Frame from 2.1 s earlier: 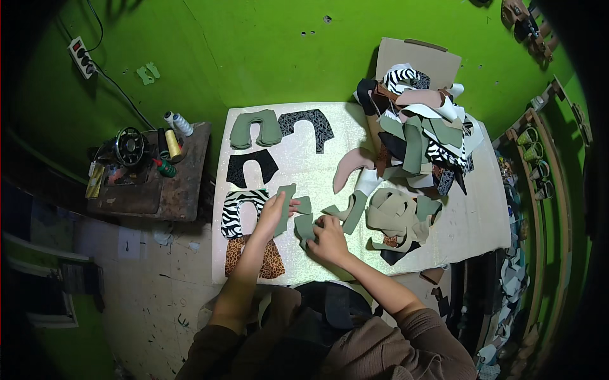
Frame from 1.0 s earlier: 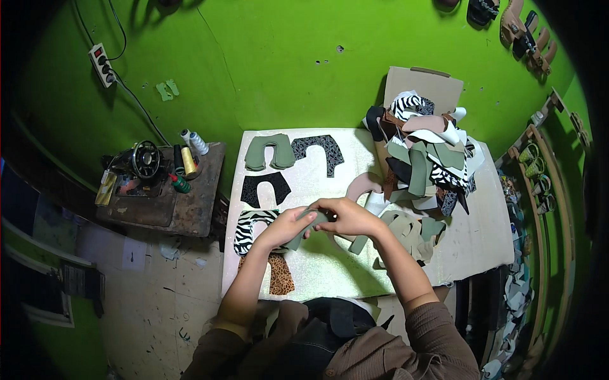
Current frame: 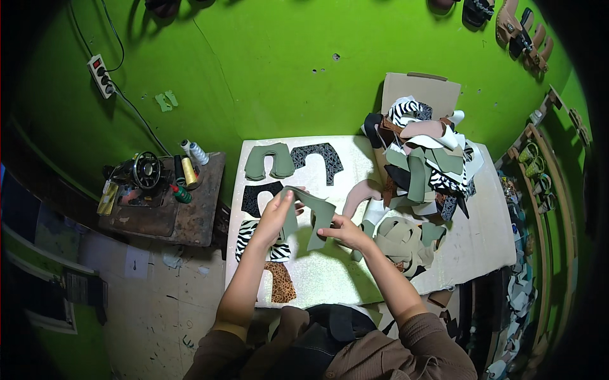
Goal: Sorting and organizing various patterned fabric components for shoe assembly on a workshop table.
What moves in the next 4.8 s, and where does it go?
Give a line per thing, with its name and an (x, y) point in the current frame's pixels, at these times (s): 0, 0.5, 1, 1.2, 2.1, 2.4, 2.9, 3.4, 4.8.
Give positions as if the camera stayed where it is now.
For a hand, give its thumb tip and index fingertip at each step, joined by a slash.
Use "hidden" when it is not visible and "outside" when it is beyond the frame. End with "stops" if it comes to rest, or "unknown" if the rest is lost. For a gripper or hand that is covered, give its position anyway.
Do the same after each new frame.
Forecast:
olive green U-shaped fabric piece: (310, 207) (304, 209) (304, 209) (303, 209) (300, 204) (303, 217) (270, 160) (271, 151) (269, 155)
left hand: (290, 191)/(301, 192) (273, 197)/(292, 198) (274, 198)/(291, 195) (273, 199)/(291, 193) (272, 205)/(292, 202) (285, 222)/(295, 219) (254, 177)/(258, 174) (263, 166)/(256, 150) (329, 230)/(331, 223)
right hand: (318, 232)/(314, 223) (325, 222)/(317, 215) (324, 218)/(317, 217) (323, 218)/(318, 217) (325, 211)/(319, 209) (330, 210)/(320, 209) (294, 170)/(289, 163) (286, 163)/(287, 150) (339, 234)/(337, 228)

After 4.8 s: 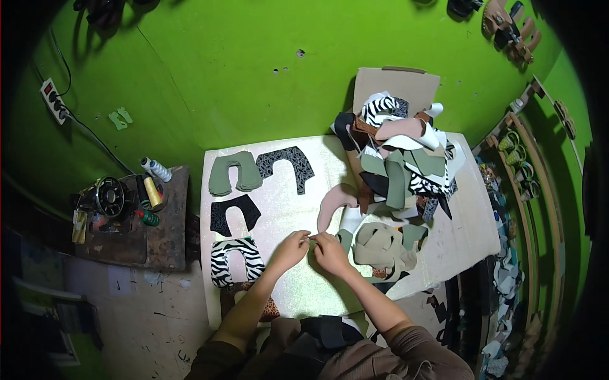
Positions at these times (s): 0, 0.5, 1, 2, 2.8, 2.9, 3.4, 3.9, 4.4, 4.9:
pink curved fabric piece: (334, 199) (333, 199) (323, 198) (309, 221) (297, 217) (292, 210) (284, 201) stops
pink curved fabric piece with white backing: (351, 219) (351, 219) (351, 219) (351, 219) (351, 219) (351, 219) (351, 219) (351, 219) (314, 260) (311, 264)
left hand: (306, 241)/(307, 233) (310, 244)/(310, 233) (295, 223)/(300, 224) (300, 229)/(299, 225) (279, 224)/(275, 220) (274, 217)/(269, 213) (267, 217)/(266, 209) (264, 214)/(262, 205) (287, 226)/(288, 219) (309, 247)/(313, 259)
right hand: (317, 245)/(314, 239) (326, 224)/(336, 217) (314, 220)/(313, 217) (318, 243)/(315, 235) (321, 221)/(320, 219) (318, 214)/(317, 213) (305, 212)/(305, 212) (307, 214)/(312, 216) (315, 231)/(321, 224) (312, 270)/(313, 248)

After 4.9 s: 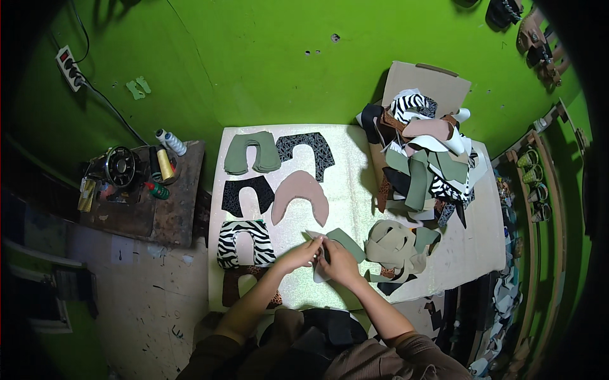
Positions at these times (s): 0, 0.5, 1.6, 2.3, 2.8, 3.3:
pink curved fabric piece with white backing: (320, 255) (301, 227) (303, 224) (298, 182) stops
left hand: (320, 237)/(322, 249) (282, 210)/(299, 208) (282, 222)/(283, 225) (277, 189)/(276, 185) (281, 198)/(278, 192) (299, 203)/(298, 186)
right hand: (320, 261)/(324, 238) (316, 241)/(323, 222) (320, 227)/(317, 225) (320, 191)/(322, 190) (319, 195)/(321, 188) (308, 200)/(304, 184)

